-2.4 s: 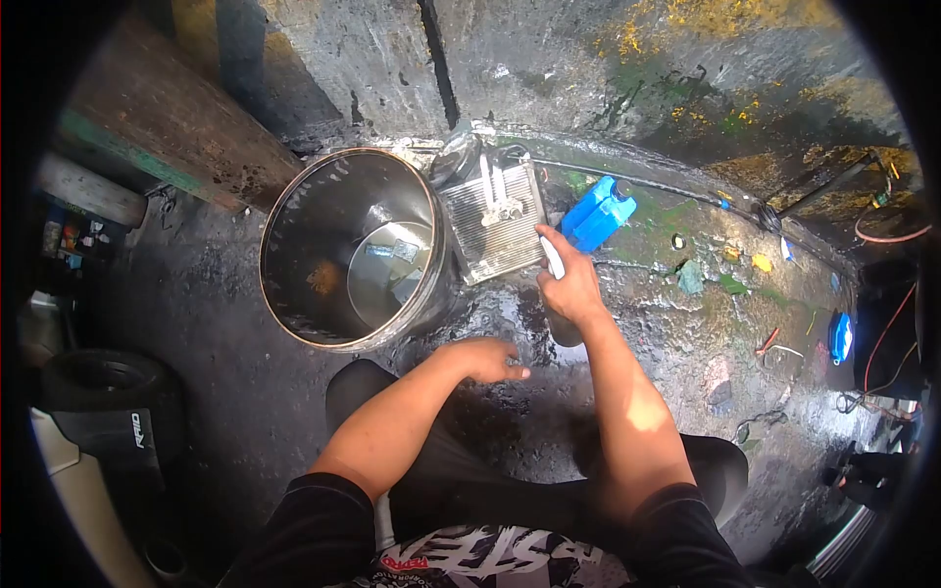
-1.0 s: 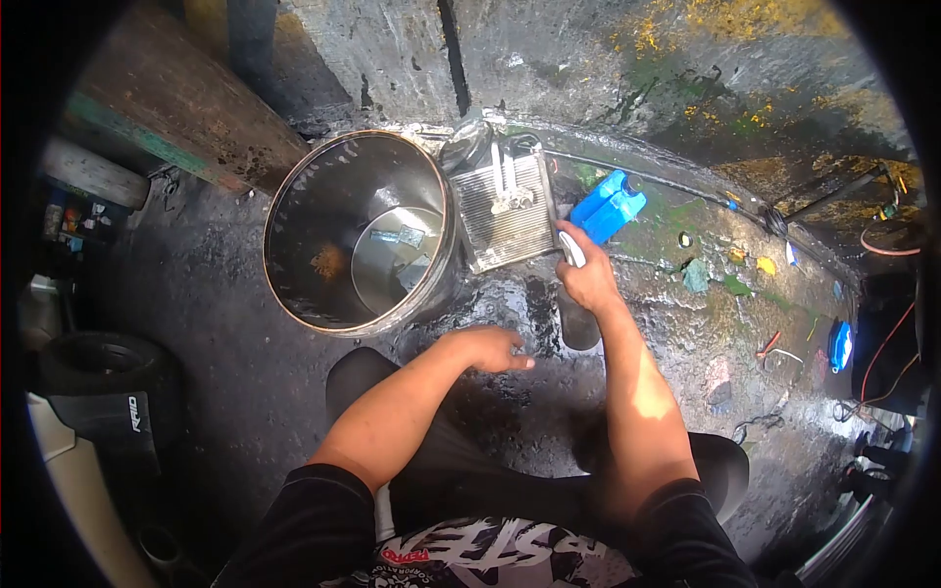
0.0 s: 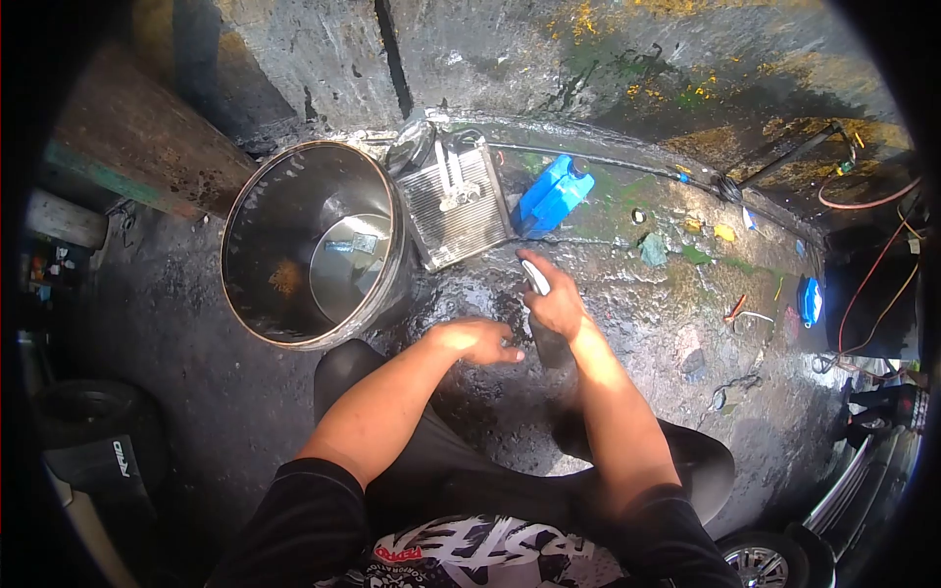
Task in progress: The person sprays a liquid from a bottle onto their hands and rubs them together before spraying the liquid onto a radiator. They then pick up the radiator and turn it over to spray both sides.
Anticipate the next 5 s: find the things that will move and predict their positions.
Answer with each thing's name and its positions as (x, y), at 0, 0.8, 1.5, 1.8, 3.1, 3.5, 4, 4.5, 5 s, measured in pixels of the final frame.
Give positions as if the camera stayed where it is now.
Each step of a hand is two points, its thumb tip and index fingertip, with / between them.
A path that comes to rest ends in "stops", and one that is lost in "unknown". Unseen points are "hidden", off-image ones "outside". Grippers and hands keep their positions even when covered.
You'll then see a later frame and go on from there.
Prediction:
spray bottle with white trigger head and blue nozzle: (545, 315) (540, 328) (543, 328) (528, 322) (527, 324) (523, 314) (508, 311) stops
left hand: (521, 357)/(505, 338) (522, 359)/(505, 338) (523, 360)/(507, 335) (522, 359)/(507, 337) (519, 361)/(505, 343) (517, 359)/(496, 345) (511, 360)/(491, 347) stops
right hand: (532, 295)/(522, 253) (524, 312)/(506, 271) (535, 308)/(522, 265) (521, 308)/(507, 262) (509, 309)/(505, 296) (508, 301)/(504, 289) (489, 303)/(488, 291) stops

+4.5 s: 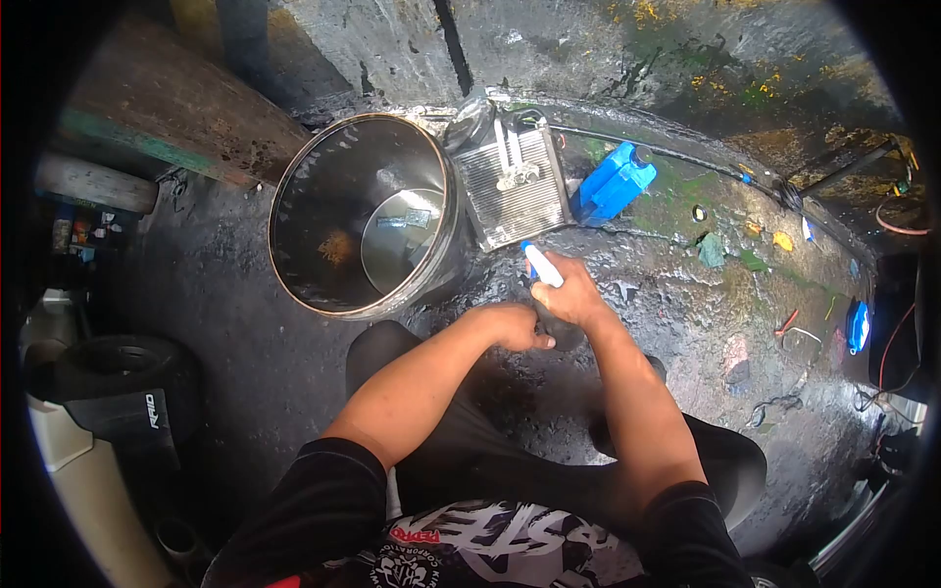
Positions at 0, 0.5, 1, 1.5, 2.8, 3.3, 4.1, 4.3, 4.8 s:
spray bottle with white trigger head and blue nozzle: (554, 298) (557, 298) (565, 299) (564, 306) (561, 308) (552, 320) stops
left hand: (552, 348)/(528, 333) (554, 346)/(531, 331) (560, 348)/(530, 333) (559, 354)/(546, 334) (556, 360)/(540, 337) (555, 364)/(533, 341) (554, 369)/(534, 343) stops
right hand: (535, 284)/(535, 272) (540, 284)/(541, 272) (549, 285)/(550, 252) (551, 296)/(539, 242) (546, 298)/(535, 251) (539, 303)/(521, 259) (537, 303)/(521, 259) (545, 298)/(535, 252) (532, 303)/(521, 255)

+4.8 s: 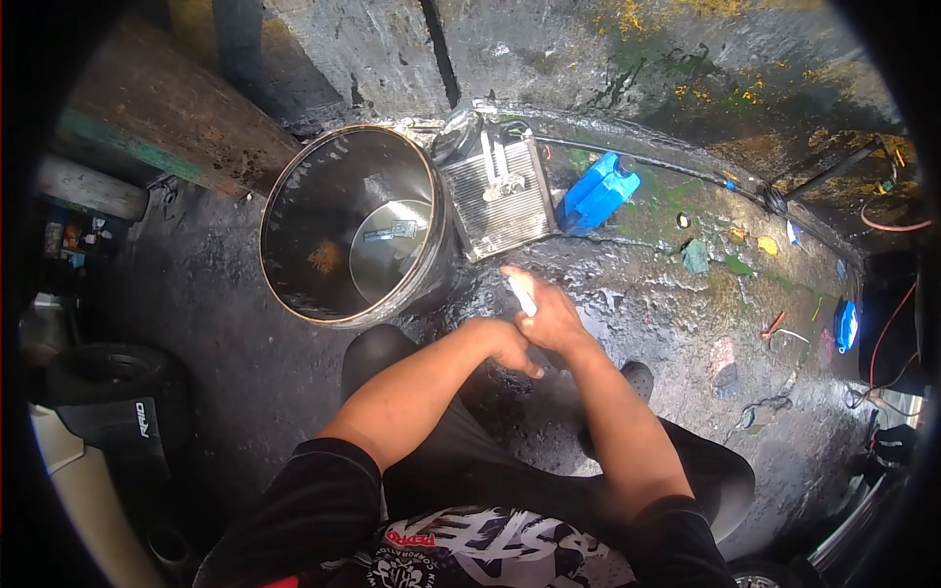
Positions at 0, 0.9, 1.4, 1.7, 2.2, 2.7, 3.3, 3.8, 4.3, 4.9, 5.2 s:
spray bottle with white trigger head and blue nozzle: (540, 325) (542, 324) (539, 328) (538, 332) (544, 327) (554, 319) (561, 319) (555, 331) (548, 336) (552, 333) (555, 330)
right hand: (518, 311)/(507, 264) (530, 310)/(520, 265) (523, 313)/(511, 270) (524, 317)/(506, 277) (529, 313)/(518, 271) (541, 303)/(544, 269) (547, 302)/(557, 291) (539, 317)/(542, 301) (530, 324)/(534, 308) (534, 321)/(540, 307) (536, 318)/(543, 304)

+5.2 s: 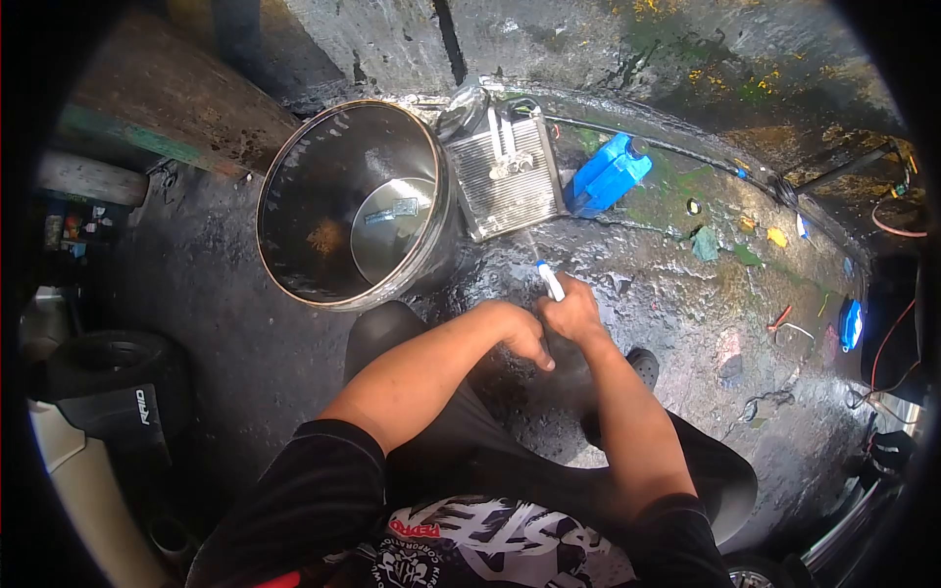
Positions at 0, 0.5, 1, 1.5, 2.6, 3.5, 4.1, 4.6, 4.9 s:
spray bottle with white trigger head and blue nozzle: (562, 315) (564, 317) (569, 313) (563, 317) (547, 313) (536, 310) (520, 289) (517, 282) (520, 274)
left hand: (547, 371)/(529, 341) (548, 372)/(532, 340) (551, 371)/(538, 334) (548, 372)/(536, 339) (538, 366)/(527, 333) (531, 368)/(523, 328) (532, 349)/(520, 315) (532, 344)/(523, 307) unknown
right hand: (542, 301)/(550, 286) (548, 302)/(554, 290) (557, 295)/(564, 283) (550, 303)/(554, 290) (531, 299)/(536, 278) (516, 299)/(513, 279) (511, 279)/(502, 257) (503, 273)/(506, 257) (509, 265)/(510, 247)

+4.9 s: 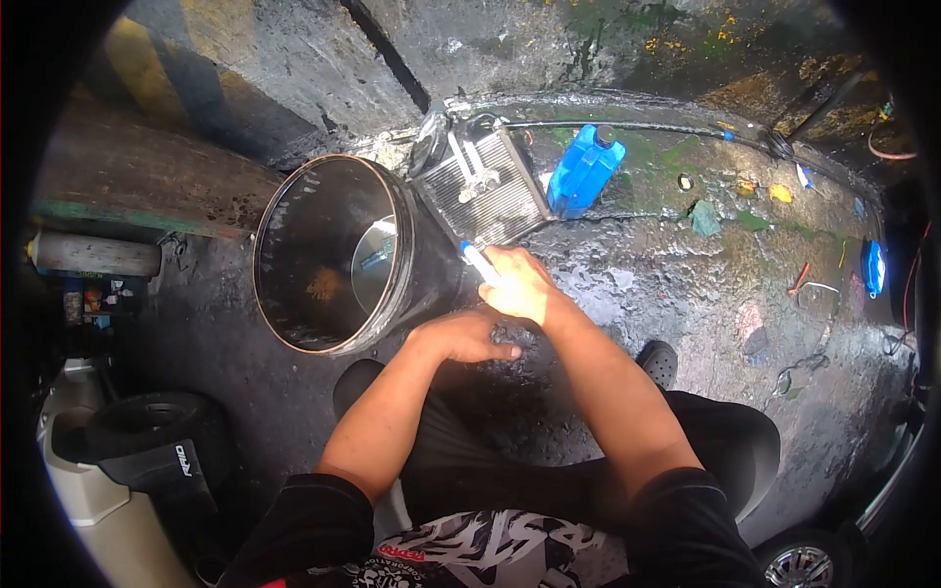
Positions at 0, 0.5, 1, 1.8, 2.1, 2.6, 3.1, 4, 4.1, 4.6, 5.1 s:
spray bottle with white trigger head and blue nozzle: (503, 293) (502, 292) (495, 295) (457, 289) (457, 291) (457, 294) (464, 298) (466, 301) (461, 302) (467, 305) (479, 306)
right hand: (490, 285)/(488, 267) (487, 284)/(488, 262) (480, 284)/(486, 261) (430, 301)/(448, 246) (436, 301)/(446, 256) (434, 301)/(447, 257) (439, 303)/(449, 263) (450, 308)/(448, 265) (450, 307)/(446, 265) (450, 307)/(455, 266) (463, 306)/(469, 269)

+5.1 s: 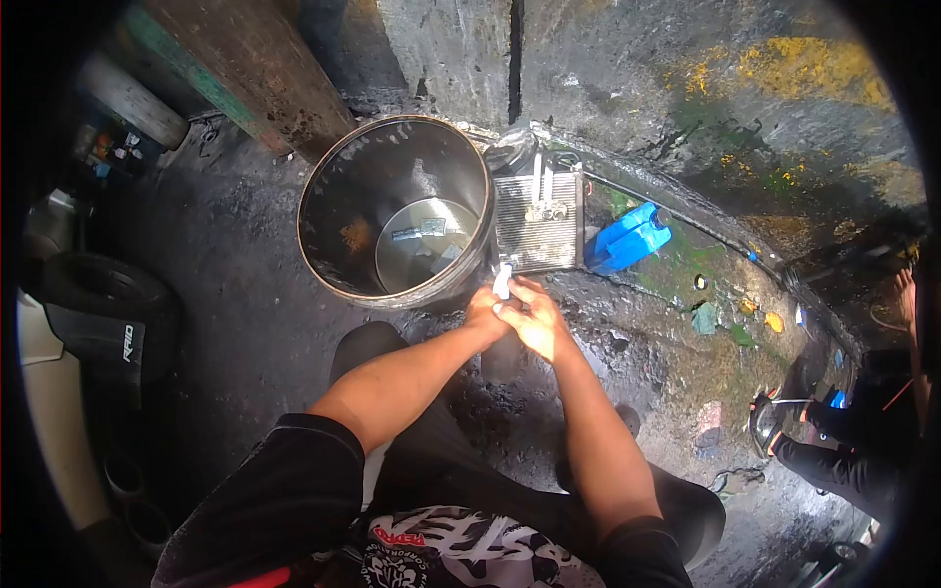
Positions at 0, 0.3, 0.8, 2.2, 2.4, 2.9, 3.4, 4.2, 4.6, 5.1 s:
spray bottle with white trigger head and blue nozzle: (501, 316) (500, 315) (541, 324) (569, 326) (570, 319) (574, 315) (571, 322) stops
left hand: (515, 295)/(504, 293) (520, 296)/(506, 283) (541, 333)/(547, 297) (536, 315)/(530, 291) (533, 312)/(529, 290) (538, 315)/(532, 291) (538, 317)/(537, 294) (535, 318)/(532, 295) (530, 315)/(529, 290) (541, 318)/(538, 293)
right hand: (495, 310)/(509, 280) (502, 308)/(507, 279) (532, 311)/(531, 295) (557, 306)/(566, 294) (563, 301)/(569, 292) (564, 295)/(572, 288) (560, 300)/(569, 290) stops

